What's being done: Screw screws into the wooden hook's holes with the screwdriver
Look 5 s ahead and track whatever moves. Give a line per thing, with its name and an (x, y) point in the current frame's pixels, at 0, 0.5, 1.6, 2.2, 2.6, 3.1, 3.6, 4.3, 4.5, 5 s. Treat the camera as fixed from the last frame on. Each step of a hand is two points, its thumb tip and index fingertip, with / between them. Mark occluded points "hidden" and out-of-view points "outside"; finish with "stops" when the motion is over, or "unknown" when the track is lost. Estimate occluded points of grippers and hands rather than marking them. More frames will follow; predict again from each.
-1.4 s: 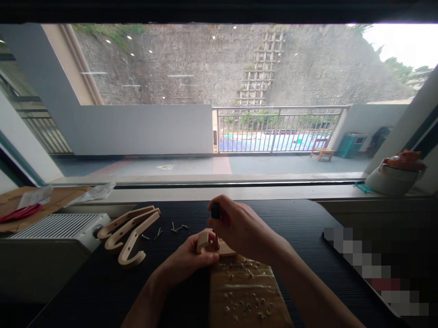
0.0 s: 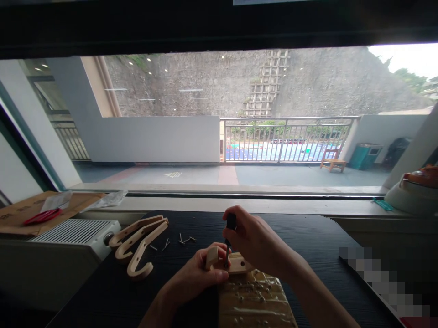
right hand: (228, 233)/(225, 223) (226, 236)/(222, 225) (228, 233)/(230, 230) (228, 233)/(228, 223) (225, 238)/(222, 226) (229, 235)/(229, 228) (226, 239)/(225, 229) (227, 234)/(232, 234) (227, 236)/(227, 228) (229, 235)/(227, 228)

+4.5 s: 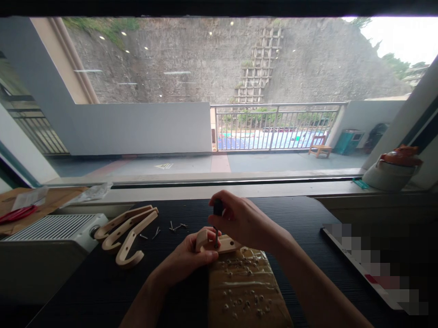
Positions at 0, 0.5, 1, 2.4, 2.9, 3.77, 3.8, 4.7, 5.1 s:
right hand: (213, 218)/(213, 211) (215, 217)/(213, 210) (213, 221)/(205, 207) (217, 213)/(217, 204) (216, 214)/(210, 205) (215, 214)/(210, 201) (215, 215)/(209, 202) (218, 209)/(218, 203) (217, 213)/(213, 206)

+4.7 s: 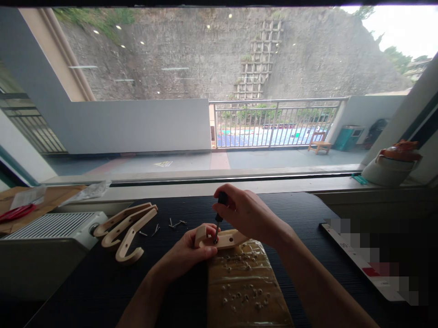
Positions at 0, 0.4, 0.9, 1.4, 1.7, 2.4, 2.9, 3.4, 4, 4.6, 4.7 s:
black-handled screwdriver: (221, 207) (219, 208) (220, 207) (222, 205) (219, 210) (221, 210) (218, 207) (218, 204) (248, 240) (223, 249) (222, 249)
left hand: (216, 250)/(216, 242) (217, 250)/(217, 241) (217, 248)/(217, 241) (217, 250)/(216, 242) (216, 249)/(217, 238) (216, 250)/(216, 239) (216, 249)/(217, 239) (217, 251)/(216, 242) (215, 253)/(219, 227) (210, 249)/(211, 242) (210, 249)/(211, 243)
right hand: (216, 205)/(216, 200) (214, 209)/(211, 203) (213, 208)/(217, 205) (216, 204)/(221, 204) (213, 214)/(213, 209) (213, 209)/(213, 208) (214, 205)/(212, 205) (213, 201)/(212, 201) (250, 246)/(240, 246) (234, 267)/(219, 248) (233, 269)/(218, 249)

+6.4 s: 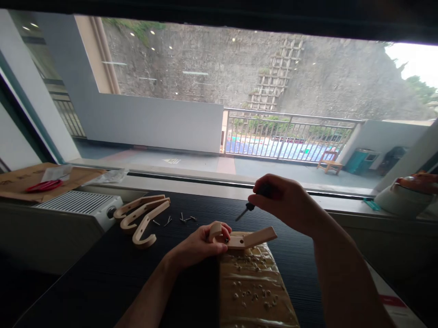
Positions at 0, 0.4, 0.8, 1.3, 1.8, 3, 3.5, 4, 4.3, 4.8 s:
black-handled screwdriver: (253, 201) (243, 210) (239, 210) (233, 208) (240, 211) stops
small metal screw: (226, 240) (233, 235) stops
right hand: (248, 199)/(255, 197) (236, 204)/(242, 211) (233, 207)/(239, 211) (227, 206)/(232, 208) (237, 211)/(233, 209) (234, 206)/(236, 205) (235, 206)/(238, 207) (236, 207)/(237, 208) (235, 209)/(232, 204) (234, 207)/(235, 203)

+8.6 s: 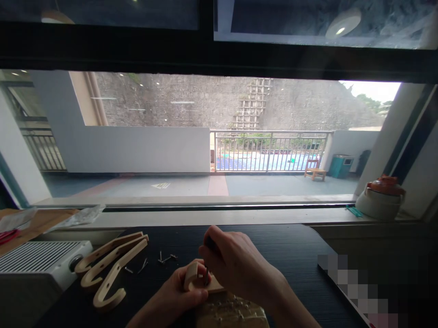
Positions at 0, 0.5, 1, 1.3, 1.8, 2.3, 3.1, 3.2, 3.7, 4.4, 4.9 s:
black-handled screwdriver: (209, 250) (210, 249) (210, 250) (211, 247) (213, 248) (214, 248) (232, 277) (231, 281) (225, 298) (220, 291) (218, 290)
left hand: (209, 294)/(211, 282) (209, 295)/(211, 283) (208, 293)/(209, 281) (208, 292)/(208, 283) (207, 294)/(209, 281) (207, 294)/(209, 284) (204, 297)/(209, 284) (205, 297)/(209, 282) (203, 303)/(212, 275) stops
right hand: (207, 248)/(211, 253) (208, 247)/(211, 252) (209, 248)/(213, 252) (207, 244)/(212, 248) (211, 243)/(212, 247) (212, 243)/(213, 247) (241, 283)/(227, 282) (243, 284)/(227, 287) (242, 317)/(223, 297) (237, 306)/(223, 305) (234, 304)/(219, 301)

